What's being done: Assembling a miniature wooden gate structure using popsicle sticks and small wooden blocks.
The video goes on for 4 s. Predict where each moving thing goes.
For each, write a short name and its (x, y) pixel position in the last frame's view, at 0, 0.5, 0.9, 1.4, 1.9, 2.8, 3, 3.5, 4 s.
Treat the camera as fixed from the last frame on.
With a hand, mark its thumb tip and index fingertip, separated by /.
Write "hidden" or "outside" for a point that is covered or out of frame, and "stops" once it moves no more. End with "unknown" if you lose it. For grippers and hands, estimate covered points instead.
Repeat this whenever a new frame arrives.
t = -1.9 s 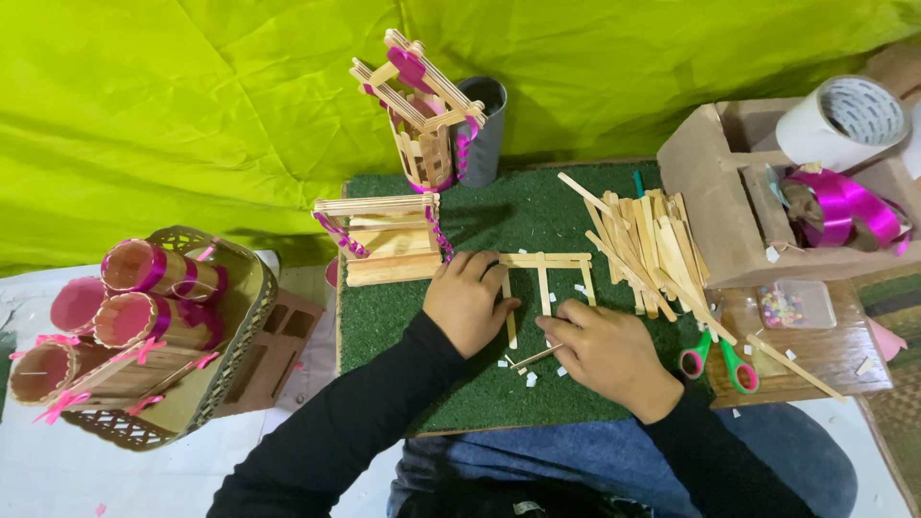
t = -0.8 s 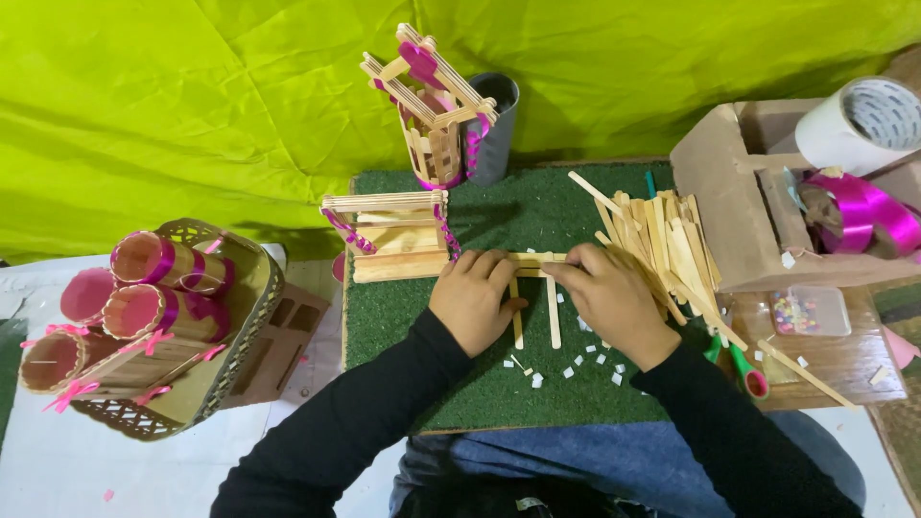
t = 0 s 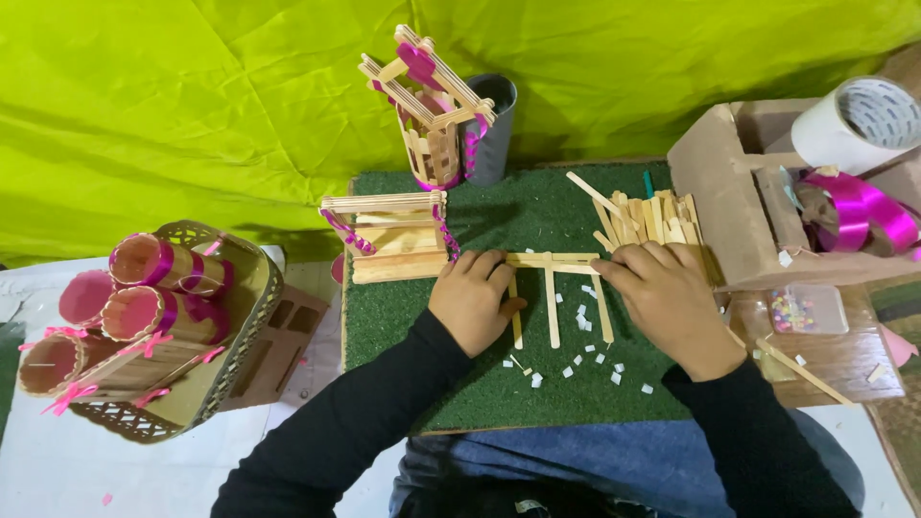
left hand: (521, 303)/(512, 267) (520, 302)/(512, 267) (518, 303)/(510, 267) (520, 302)/(512, 266) (517, 303)/(510, 267) (520, 301)/(511, 265) (519, 302)/(511, 266) (520, 300)/(527, 263) (522, 298)/(545, 272)
right hand: (617, 275)/(597, 268) (618, 283)/(607, 281) (611, 281)/(604, 281) (611, 278)/(592, 273) (618, 283)/(589, 273) (595, 311)/(570, 305) (600, 312)/(581, 309) (620, 285)/(601, 275) (617, 281)/(605, 277)

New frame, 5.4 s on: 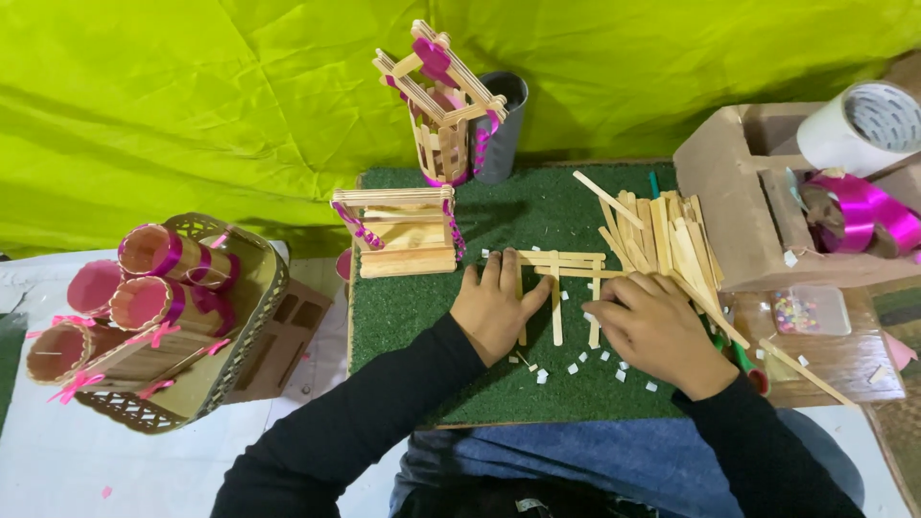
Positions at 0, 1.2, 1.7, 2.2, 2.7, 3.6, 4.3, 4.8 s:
left hand: (524, 295)/(550, 272) (532, 300)/(526, 264) (531, 297)/(521, 263) stops
right hand: (601, 316)/(599, 314) (624, 280)/(607, 272) (624, 282)/(604, 272) (617, 282)/(607, 273) (588, 304)/(607, 264) (576, 288)/(575, 279) (632, 281)/(628, 277) (626, 278)/(615, 277)

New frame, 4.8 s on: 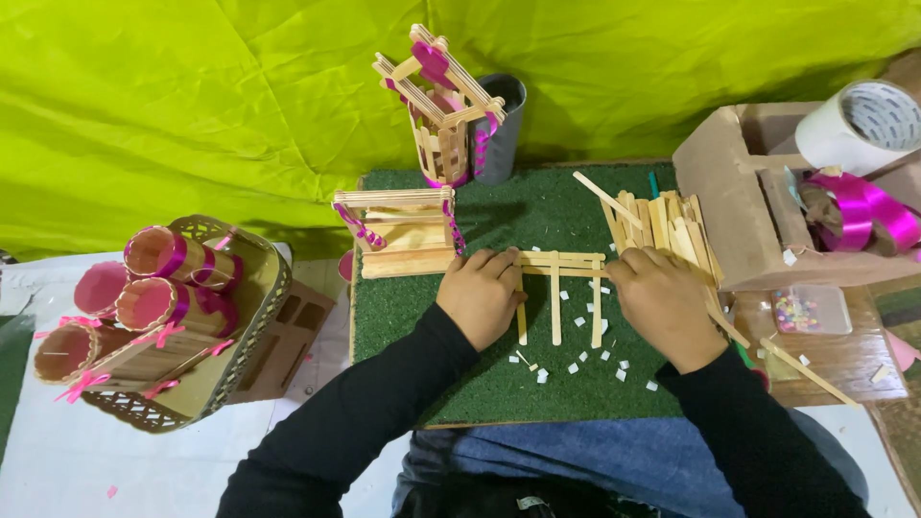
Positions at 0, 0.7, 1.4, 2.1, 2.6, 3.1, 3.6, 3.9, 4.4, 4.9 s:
right hand: (626, 275)/(615, 275) (583, 274)/(581, 277) (549, 268)/(544, 270) (545, 270)/(540, 274) (539, 270)/(536, 275) (540, 267)/(536, 272) (536, 268)/(532, 271) (541, 271)/(535, 269) (548, 337)/(546, 323) (595, 298)/(586, 286)

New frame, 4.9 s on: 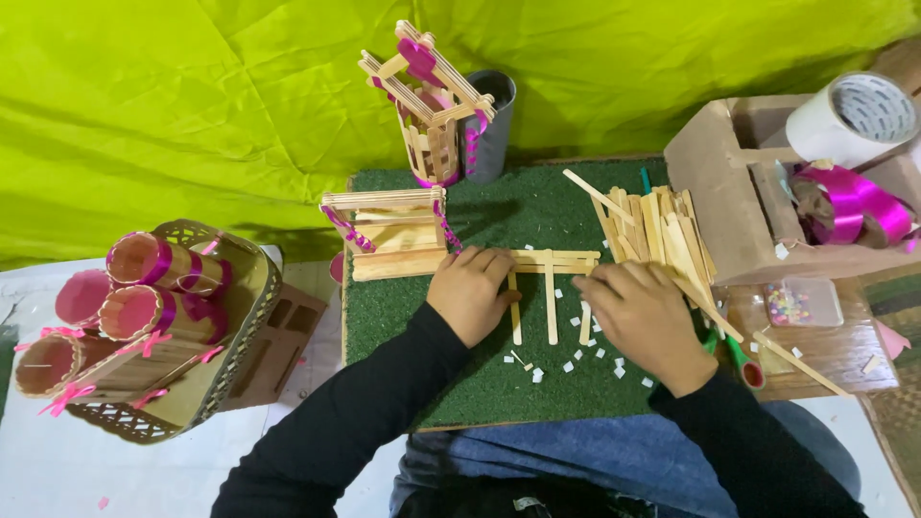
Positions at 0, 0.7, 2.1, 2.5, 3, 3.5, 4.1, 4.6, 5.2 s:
right hand: (590, 296)/(581, 284) (612, 272)/(597, 267) (576, 323)/(570, 303) (552, 340)/(551, 318) (573, 283)/(571, 269) (538, 285)/(542, 268) (545, 286)/(551, 273) (548, 284)/(550, 272) (621, 273)/(614, 264)

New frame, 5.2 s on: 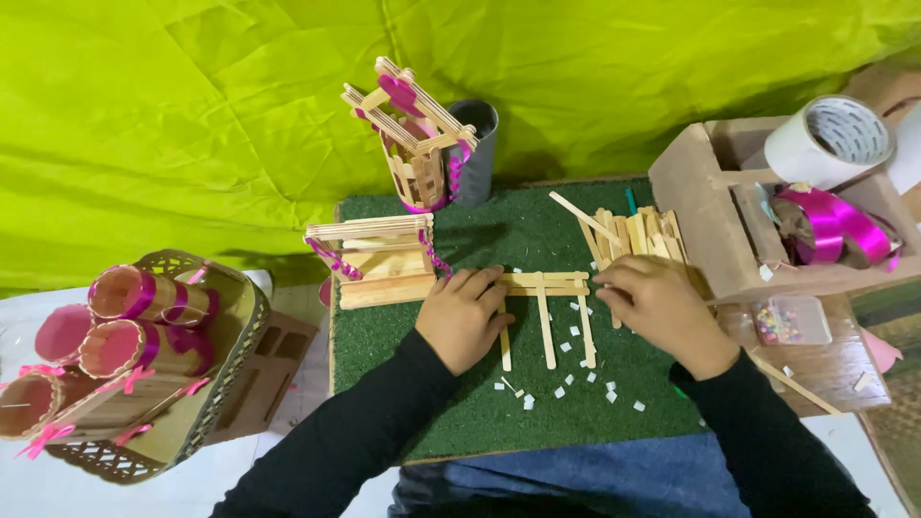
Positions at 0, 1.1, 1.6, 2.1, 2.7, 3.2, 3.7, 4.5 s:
popsicle stick gate frame: (544, 307) (542, 302) (542, 303) (539, 274) stops
single popsicle stick: (543, 291) (542, 287) (541, 288) (538, 259) (535, 258) (533, 259) (533, 259) (541, 262)
left hand: (510, 320)/(506, 287) (514, 298)/(515, 276) (513, 285)/(512, 277) (502, 264)/(505, 247) (503, 287)/(493, 255) (500, 286)/(492, 259) (498, 292)/(491, 276) (504, 282)/(500, 259)
right hand: (607, 292)/(599, 283) (572, 289)/(568, 270) (565, 295)/(546, 258) (559, 265)/(544, 228) (552, 262)/(548, 254) (552, 262)/(547, 252) (552, 262)/(545, 254) (594, 241)/(589, 236)

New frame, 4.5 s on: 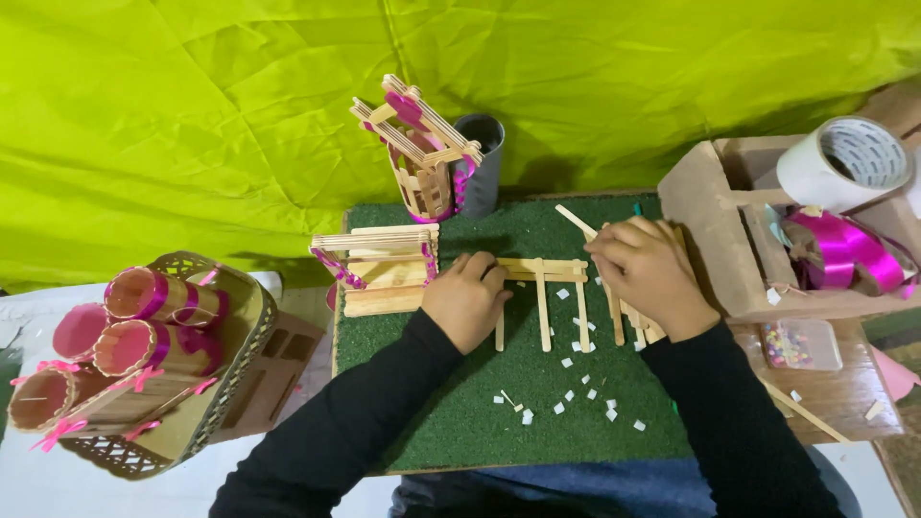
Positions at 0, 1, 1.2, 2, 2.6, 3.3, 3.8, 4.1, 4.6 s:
left hand: (504, 295)/(501, 272) (504, 295)/(495, 271) (504, 297)/(494, 270) (502, 296)/(490, 269) (501, 295)/(491, 269) (521, 295)/(525, 271) (541, 321)/(550, 289) stops
right hand: (597, 256)/(592, 252) (604, 273)/(603, 273) (604, 273)/(604, 276) (599, 276)/(600, 278) (591, 281)/(593, 278) (580, 313)/(579, 300) (580, 318)/(579, 309) stops

